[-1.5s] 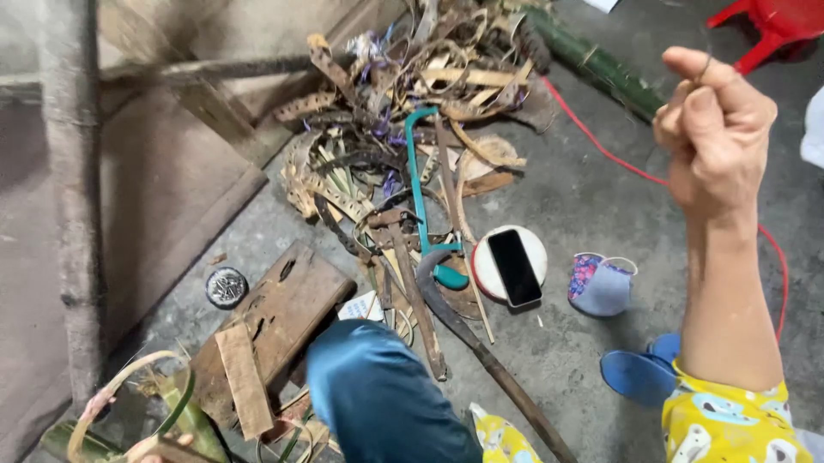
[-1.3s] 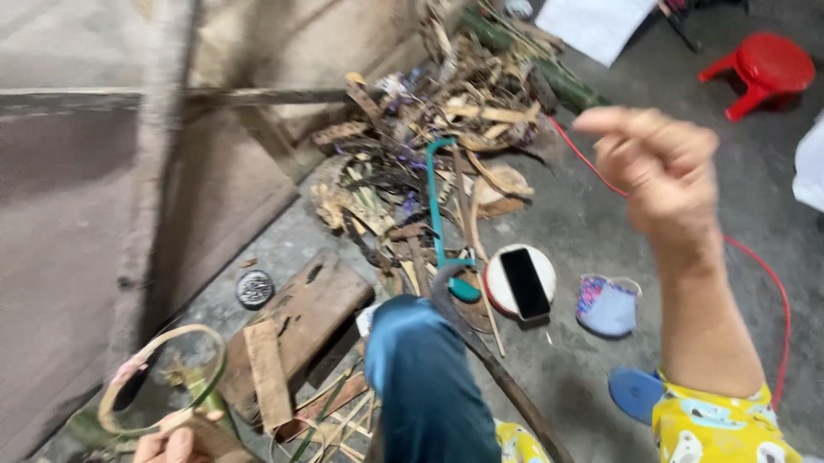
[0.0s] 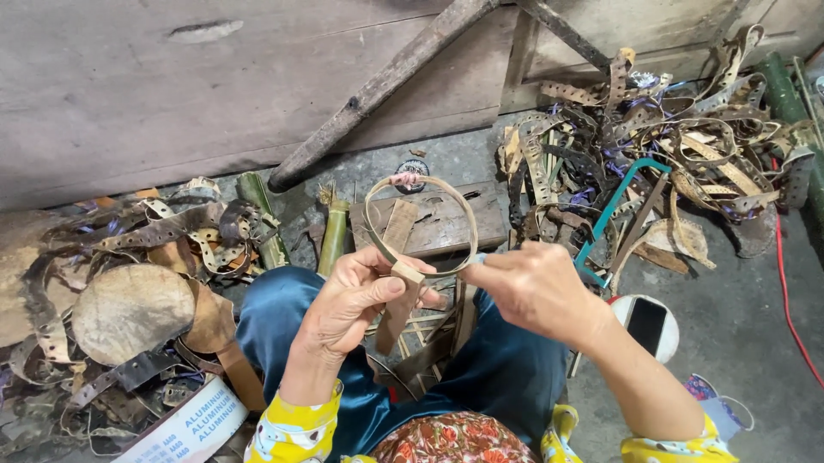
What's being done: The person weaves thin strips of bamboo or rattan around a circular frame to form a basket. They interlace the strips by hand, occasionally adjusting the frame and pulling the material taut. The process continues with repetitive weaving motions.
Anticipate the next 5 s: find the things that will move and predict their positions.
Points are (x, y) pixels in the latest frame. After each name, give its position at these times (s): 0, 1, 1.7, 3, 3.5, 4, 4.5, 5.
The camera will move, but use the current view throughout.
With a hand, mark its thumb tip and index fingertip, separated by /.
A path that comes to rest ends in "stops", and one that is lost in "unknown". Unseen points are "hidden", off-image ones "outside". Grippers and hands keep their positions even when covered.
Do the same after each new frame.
bamboo hoop with wooden handle: (415, 251) (327, 243) (408, 250) (350, 243) (321, 246) (345, 240) (359, 248) (444, 273)
thin binding strip: hidden hidden (439, 327) (453, 290) hidden hidden hidden hidden
left hand: (407, 284)/(414, 272) (324, 264)/(324, 252) (403, 264)/(403, 263) (350, 260)/(354, 258) (319, 260)/(320, 255) (346, 250)/(348, 248) (370, 268)/(372, 259) (443, 303)/(454, 284)
right hand: (478, 274)/(477, 287) (512, 228)/(503, 234) (449, 312)/(459, 325) (474, 277)/(471, 277) (497, 277)/(527, 288) (497, 272)/(493, 238) (576, 241)/(550, 230) (484, 279)/(483, 283)

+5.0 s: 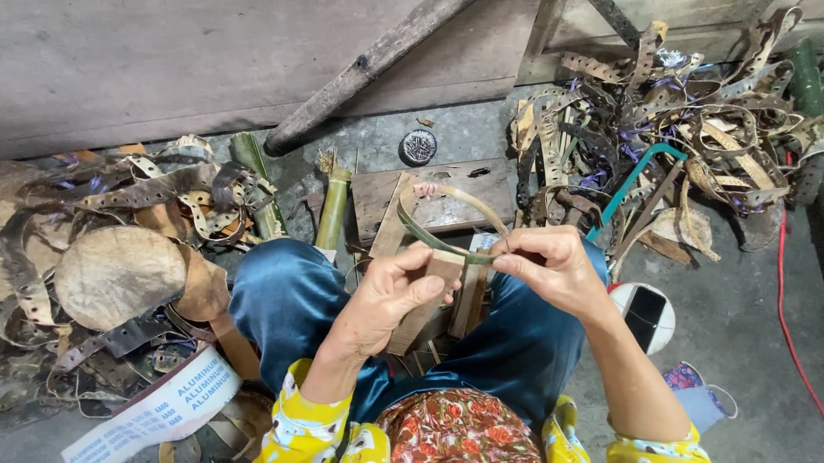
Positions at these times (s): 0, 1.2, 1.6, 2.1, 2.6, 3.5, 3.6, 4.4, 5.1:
bamboo hoop with wooden handle: (447, 247) (457, 280) (457, 286) (451, 290) (454, 294) (441, 277) (434, 271) (429, 260) (456, 278)
thin binding strip: hidden (478, 319) (480, 330) (476, 329) (475, 350) hidden hidden hidden (465, 279)
left hand: (443, 279)/(456, 259) (449, 297)/(466, 286) (455, 303)/(476, 286) (451, 310)/(472, 290) (453, 315)/(466, 312) (439, 306)/(445, 300) (433, 299)/(443, 289) (439, 294)/(443, 284) (476, 309)/(468, 311)
right hand: (489, 255)/(487, 260) (491, 303)/(504, 320) (492, 309)/(512, 326) (490, 312)/(502, 332) (488, 316)/(506, 335) (583, 277)/(566, 282) (572, 263)/(561, 255) (514, 276)/(515, 270) (465, 285)/(471, 268)

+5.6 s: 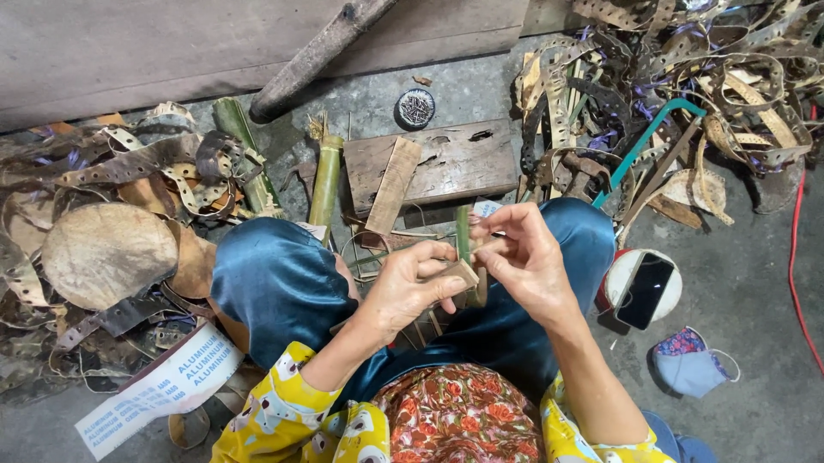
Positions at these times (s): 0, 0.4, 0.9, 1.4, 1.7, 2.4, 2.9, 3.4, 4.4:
bamboo hoop with wooden handle: (465, 257) (469, 259) (447, 267) (461, 242) (466, 248) (459, 256) (443, 251) (449, 262) (454, 299)
thin binding strip: (482, 247) (482, 259) (483, 266) (484, 273) (484, 279) (513, 279) (478, 283) (470, 279) (429, 311)
left hand: (466, 285)/(461, 258) (469, 283)/(471, 253) (472, 279)/(475, 275) (463, 266)/(463, 248) (469, 271)/(465, 251) (460, 285)/(461, 260) (445, 274)/(444, 257) (449, 287)/(452, 270) (442, 328)/(447, 312)
right hand: (480, 252)/(491, 220) (478, 272)/(489, 246) (414, 228)/(409, 160) (474, 267)/(455, 282) (560, 298)/(524, 313) (524, 273)/(500, 255) (505, 285)/(484, 281) (473, 264)/(483, 290) (429, 255)/(445, 275)

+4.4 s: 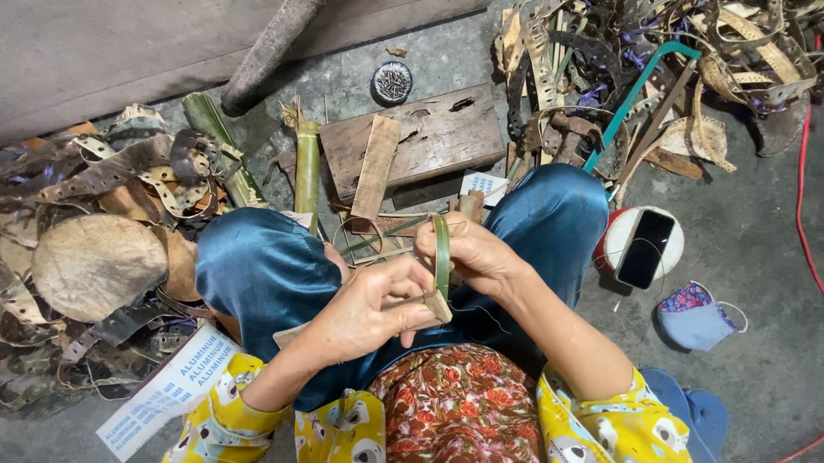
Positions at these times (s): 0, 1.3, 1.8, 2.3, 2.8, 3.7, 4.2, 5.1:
bamboo hoop with wooden handle: (440, 283) (470, 299) (457, 245) (460, 256) (464, 261) (455, 260) (455, 256) (454, 264)
thin binding strip: (418, 297) (438, 301) (446, 292) (454, 282) (464, 270) (457, 267) (460, 267) (461, 279)
left hand: (431, 313)/(435, 297) (459, 326)/(469, 311) (451, 269)/(450, 249) (451, 282)/(451, 258) (462, 289)/(461, 267) (454, 282)/(455, 262) (456, 276)/(458, 262) (454, 292)/(456, 272)
right hand: (413, 240)/(432, 259) (413, 255)/(407, 278) (452, 288)/(466, 262) (476, 284)/(463, 272) (479, 290)/(484, 262) (469, 290)/(471, 275) (466, 281)/(477, 282) (463, 297)/(473, 291)

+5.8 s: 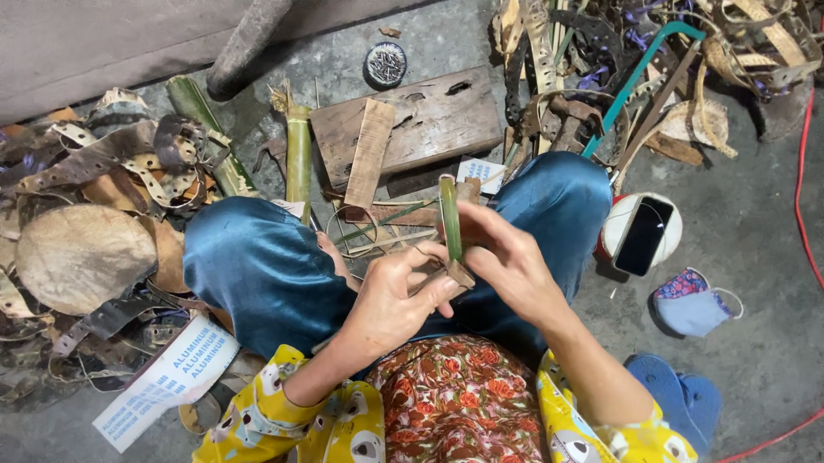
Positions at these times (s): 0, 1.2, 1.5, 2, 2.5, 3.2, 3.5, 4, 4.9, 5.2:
bamboo hoop with wooden handle: (455, 252) (429, 233) (432, 221) (437, 212) (454, 204) (429, 181) (451, 196) (415, 174) (411, 155) (436, 170)
thin binding strip: (453, 268) (460, 265) (471, 269) (441, 281) (447, 266) (440, 260) (446, 250) (456, 235) (443, 239) (472, 293)
left hand: (450, 280)/(455, 264) (441, 264)/(438, 246) (442, 246)/(437, 229) (449, 241)/(444, 223) (461, 230)/(457, 207) (435, 207)/(429, 187) (449, 222)/(450, 201) (417, 197)/(409, 181) (434, 191)/(414, 173) (461, 197)/(447, 178)
right hand: (462, 250)/(447, 208) (473, 270)/(468, 278) (484, 291)/(474, 298) (442, 305)/(432, 291) (453, 275)/(436, 281) (443, 259)/(443, 254) (430, 245)/(424, 243) (457, 238)/(465, 224) (446, 274)/(440, 240) (473, 330)/(463, 305)

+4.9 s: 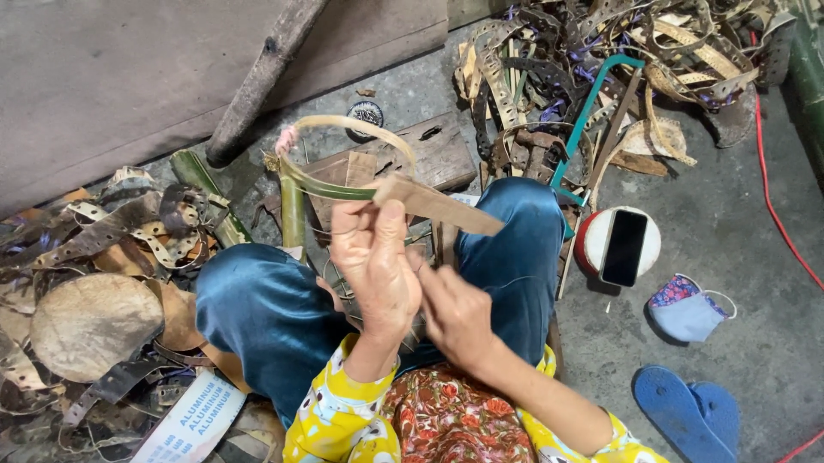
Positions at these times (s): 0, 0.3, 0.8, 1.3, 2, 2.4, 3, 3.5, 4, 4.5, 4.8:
bamboo hoop with wooden handle: (373, 180) (401, 192) (458, 228) (453, 248) (447, 274) (466, 291) (485, 301) (468, 298) (428, 283) stops
thin binding strip: (417, 255) (442, 295) (480, 252) (461, 271) (441, 291) (485, 307) (480, 316) (451, 308) (396, 297) (397, 302) (397, 304)
left hand: (396, 208)/(378, 195) (425, 213)/(411, 198) (473, 249)/(465, 237) (445, 258)/(450, 243) (434, 298)/(443, 283) (460, 318)/(454, 293) (494, 335)/(463, 277) (481, 325)/(462, 305) (416, 306)/(399, 269) (440, 313)/(432, 286) (438, 305)/(432, 285)
right hand: (424, 287)/(414, 255) (447, 329)/(434, 306) (491, 261)/(474, 282) (563, 237)/(498, 209) (465, 293)/(467, 288) (495, 306)/(519, 308) (523, 313)/(556, 312) (487, 311)/(483, 311) (448, 291)/(437, 297) (444, 288)/(435, 289) (439, 282)/(426, 285)

